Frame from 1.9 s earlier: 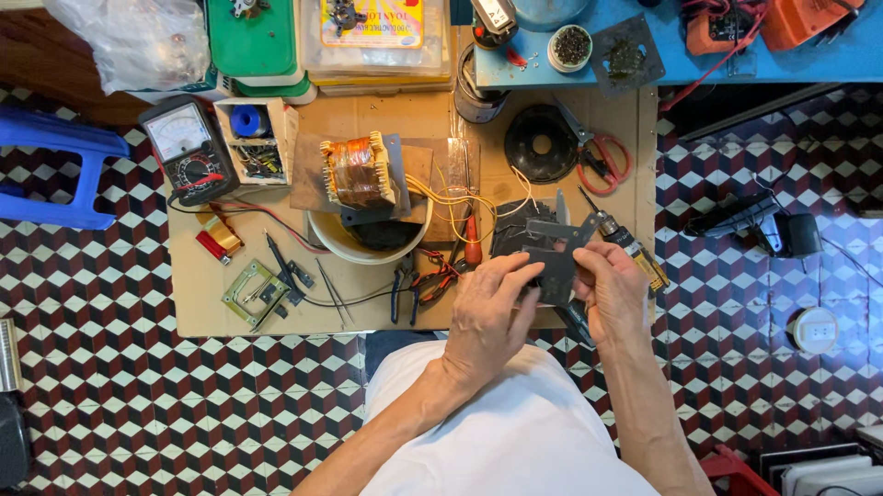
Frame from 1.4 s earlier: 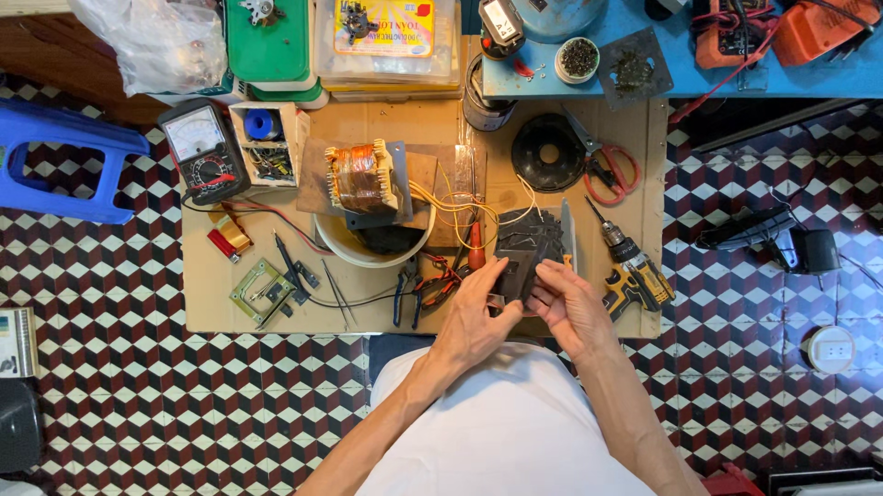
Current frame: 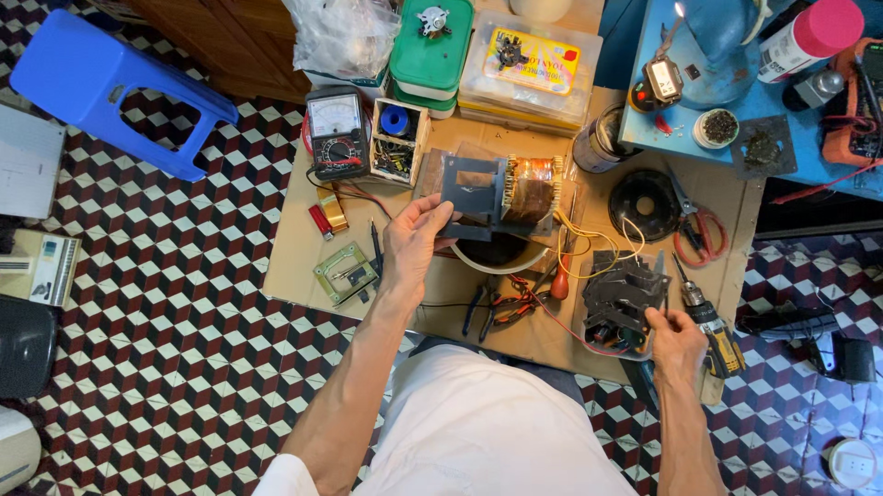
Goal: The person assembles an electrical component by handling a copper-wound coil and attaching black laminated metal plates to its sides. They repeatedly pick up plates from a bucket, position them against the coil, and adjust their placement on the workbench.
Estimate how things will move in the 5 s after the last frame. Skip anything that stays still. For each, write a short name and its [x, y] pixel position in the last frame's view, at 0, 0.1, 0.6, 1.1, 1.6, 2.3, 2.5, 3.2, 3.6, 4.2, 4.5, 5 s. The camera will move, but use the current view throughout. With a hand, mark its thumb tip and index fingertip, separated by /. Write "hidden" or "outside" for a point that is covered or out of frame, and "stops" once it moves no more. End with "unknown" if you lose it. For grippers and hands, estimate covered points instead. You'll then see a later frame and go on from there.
copper-wound transformer coil: [528, 192] [528, 192] [528, 192] [528, 192] [528, 192] [523, 193] [519, 194] [503, 194] [507, 193] stops
black E-shaped metal plate: [468, 197] [470, 198] [450, 218] [482, 308] [557, 290] [552, 283] [541, 281] [484, 274] [484, 273] [482, 272] [518, 298] [553, 278]
black E-shaped metal plate: [628, 292] [635, 299] [655, 263] [594, 283] [605, 296] [631, 257] [624, 235] [581, 220] [577, 220] [591, 223] [614, 223] [615, 225]
narrow dark metal strip: hidden hidden [687, 278] [634, 283] [635, 293] [649, 279] [646, 256] [600, 239] [594, 239] [610, 244] [631, 246] [635, 246]
left hand: [445, 209]/[445, 200] [449, 207]/[449, 199] [417, 216]/[428, 216] [490, 265]/[483, 243] [546, 243]/[544, 249] [534, 235]/[536, 257] [522, 237]/[527, 255] [471, 233]/[472, 246] [476, 232]/[479, 246] [473, 230]/[474, 246] [518, 255]/[520, 256] [531, 237]/[534, 250]
right hand: [648, 312]/[653, 312] [664, 316]/[670, 315] [665, 288]/[662, 282] [621, 290]/[624, 270] [618, 302]/[614, 291] [633, 279]/[649, 254] [631, 260]/[659, 227] [585, 243]/[615, 211] [578, 243]/[609, 211] [594, 249]/[626, 220] [614, 249]/[628, 227] [619, 247]/[632, 228]

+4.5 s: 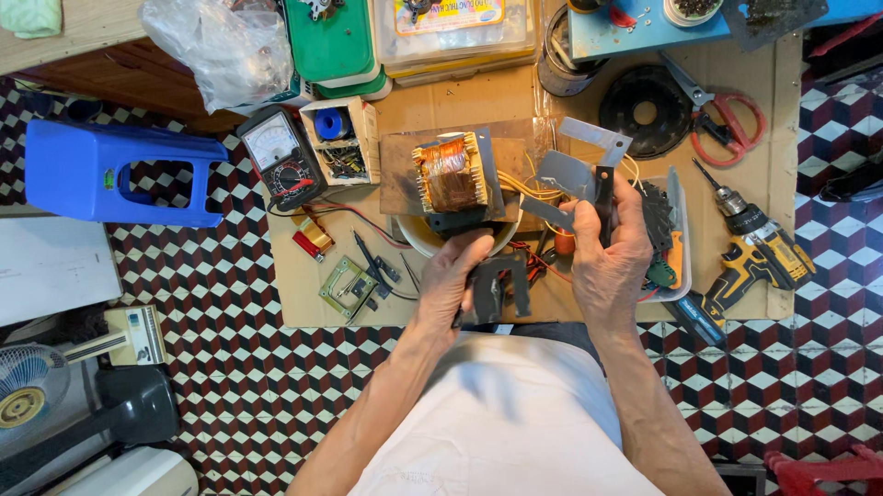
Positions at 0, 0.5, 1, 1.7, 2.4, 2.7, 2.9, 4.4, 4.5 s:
black E-shaped metal plate: [495, 287] [530, 253] [510, 278] [434, 263] [440, 266] [440, 267] [442, 264] [432, 191] [430, 191]
black E-shaped metal plate: [577, 175] [580, 176] [568, 155] [514, 160] [495, 160] [490, 171] [492, 173] hidden hidden
narrow dark metal strip: [604, 197] [610, 196] [598, 175] [561, 162] [540, 168] [524, 176] [517, 178] [537, 189] [535, 188]
left hand: [481, 242]/[488, 237] [491, 215]/[503, 226] [484, 240]/[488, 233] [409, 219]/[416, 205] [418, 221]/[420, 197] [421, 218]/[422, 193] [417, 216]/[420, 199] [406, 207]/[410, 195] [405, 206]/[408, 194]
right hand: [584, 207]/[596, 174] [589, 203]/[603, 173] [580, 187]/[610, 140] [551, 173]/[545, 149] [526, 175]/[530, 155] [511, 180]/[512, 169] [502, 182]/[502, 177] [520, 202]/[518, 189] [519, 203]/[519, 190]

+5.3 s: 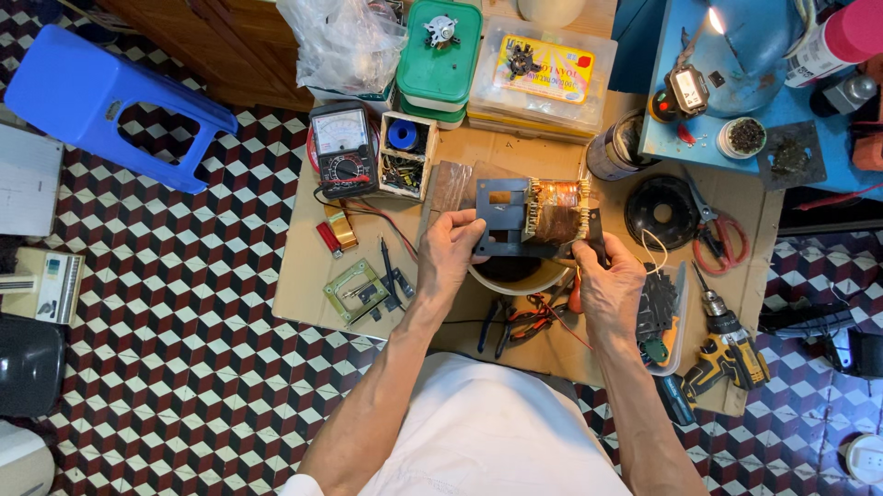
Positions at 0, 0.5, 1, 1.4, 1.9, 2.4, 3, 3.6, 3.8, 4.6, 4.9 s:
narrow dark metal strip: [596, 234] [595, 234] [592, 231] [695, 327] hidden hidden hidden hidden hidden [638, 340] [638, 340]
black E-shaped metal plate: hidden hidden hidden hidden [639, 296] [638, 294] [627, 348] [617, 338] [613, 319] [531, 316] [468, 307]
narrow dark metal strip: hidden hidden hidden hidden hidden hidden [683, 360] [715, 327] [705, 310] [726, 205] [721, 204]
left hand: [481, 222]/[478, 214] [500, 219]/[501, 212] [523, 258]/[506, 208] [492, 268]/[475, 229] [505, 290]/[480, 244] [504, 317]/[493, 279] [632, 323]/[634, 298] [592, 303]/[592, 298] [586, 295]/[587, 278] [504, 323]/[503, 310] [450, 323]/[448, 314]
right hand: [578, 241]/[571, 240] [582, 243]/[576, 236] [580, 244]/[576, 225] [670, 319]/[677, 315] [632, 310]/[672, 307] [650, 315]/[661, 316] [656, 365]/[649, 375] [684, 321]/[680, 320] [677, 313]/[680, 311] [733, 211]/[712, 204] [709, 199]/[686, 196]

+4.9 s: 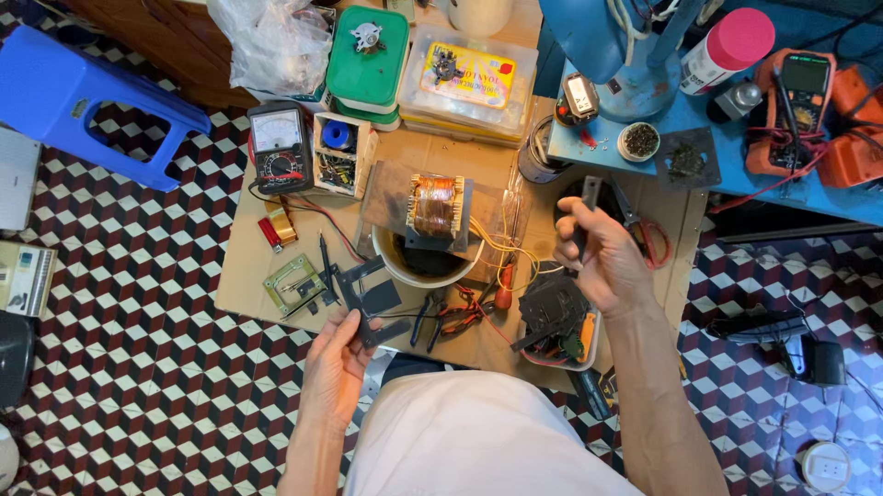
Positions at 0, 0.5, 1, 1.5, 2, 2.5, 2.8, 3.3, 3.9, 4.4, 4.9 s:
narrow dark metal strip: [535, 336] [535, 336] [535, 336] [535, 336] [535, 336] [535, 336] [527, 352] [563, 160] [558, 150] stops
black E-shaped metal plate: [373, 300] [375, 305] [373, 309] [369, 311] [359, 289] [352, 277] [348, 274] [332, 280] [323, 281] [340, 272] [353, 229]
narrow dark metal strip: [586, 207] [563, 191] [563, 120] [553, 143] [561, 149] [561, 149] [561, 149] [561, 149] hidden hidden hidden
left hand: [351, 314]/[353, 306] [352, 319]/[356, 310] [349, 324]/[355, 314] [344, 325]/[350, 316] [338, 301]/[344, 290] [330, 289]/[333, 277] [325, 284]/[330, 276] [306, 293]/[314, 281] [299, 294]/[304, 282] [316, 284]/[322, 272] [325, 230]/[334, 219]
right hand: [583, 204]/[567, 202] [558, 197]/[552, 199] [563, 149]/[559, 140] [565, 156]/[566, 153] [624, 242]/[627, 247] [556, 324]/[566, 331] [537, 341]/[555, 342] [573, 178]/[578, 177] [583, 237]/[585, 234] [523, 322]/[546, 280] [526, 325]/[550, 286]

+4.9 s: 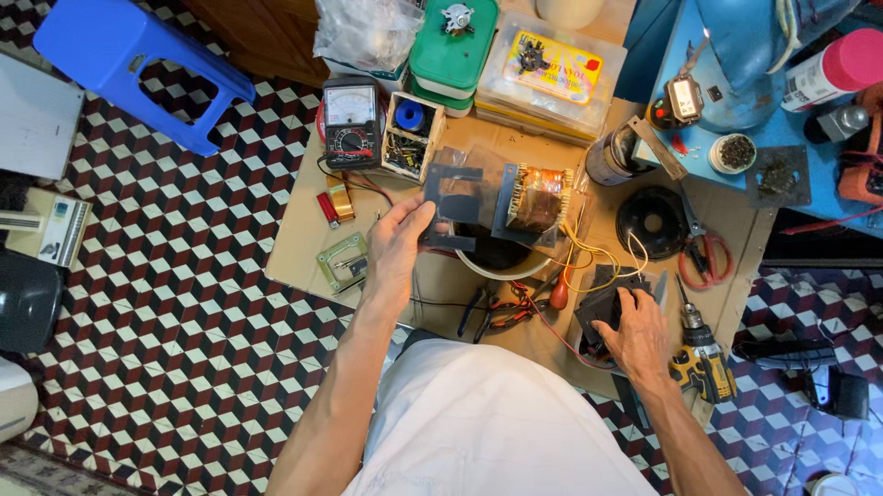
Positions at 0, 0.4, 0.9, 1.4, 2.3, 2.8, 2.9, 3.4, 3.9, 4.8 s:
black E-shaped metal plate: [453, 208] [455, 212] [456, 261] [558, 307] [563, 311] [524, 324] [515, 324] [443, 267] [441, 208] [472, 202]
black E-shaped metal plate: [607, 306] [608, 306] [613, 302] [615, 295] [611, 296] [620, 299] [619, 302] [618, 256] [567, 213] [565, 210]
left hand: [428, 205]/[431, 196] [432, 209]/[436, 201] [438, 240]/[444, 235] [543, 277]/[547, 229] [553, 285]/[550, 236] [510, 301]/[501, 277] [499, 302]/[493, 284] [424, 277]/[422, 258] [421, 211]/[424, 206] [458, 199]/[459, 193]
right hand: [594, 325]/[624, 287] [599, 322]/[630, 288] [610, 317]/[622, 293] [611, 312]/[625, 284] [610, 316]/[632, 282] [635, 317]/[639, 316] [644, 312]/[640, 313] [642, 268]/[642, 247] [587, 217]/[591, 204] [580, 215]/[583, 203]

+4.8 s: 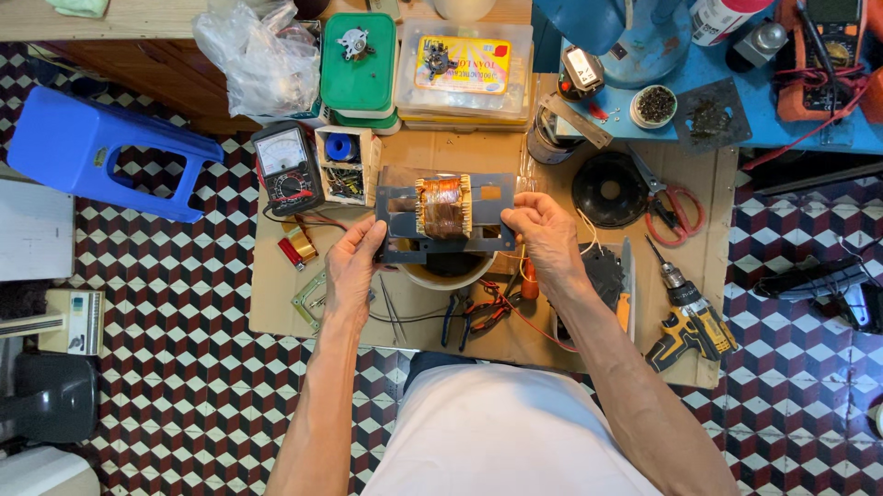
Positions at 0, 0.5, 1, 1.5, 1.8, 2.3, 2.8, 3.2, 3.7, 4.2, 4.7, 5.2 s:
black E-shaped metal plate: [400, 225] [405, 221] [406, 221] [412, 214] [418, 211] hidden hidden hidden hidden hidden hidden hidden
black E-shaped metal plate: hidden hidden hidden hidden hidden hidden [584, 285] [604, 301] [625, 313] [560, 319] [538, 273] [514, 236]
black E-shaped metal plate: hidden hidden hidden hidden hidden hidden hidden hidden [594, 304] [530, 290] [468, 304] [386, 292]
left hand: [381, 227]/[387, 219] [386, 224]/[389, 215] [387, 224]/[390, 217] [403, 234]/[398, 214] [416, 239]/[410, 209] [411, 250]/[403, 212] [485, 314]/[480, 290] [536, 330]/[530, 303] [579, 318]/[580, 298] [524, 296]/[529, 281] [441, 295]/[456, 292] [370, 289]/[376, 273]
right hand: [505, 213]/[510, 199] [490, 218]/[494, 207] [484, 221]/[489, 208] [482, 222]/[479, 206] [484, 229]/[471, 203] [544, 256]/[549, 227] [574, 306]/[605, 254] [600, 307]/[639, 271] [638, 303]/[649, 290] [575, 292]/[576, 279] [559, 272]/[561, 262] [532, 237]/[541, 221]

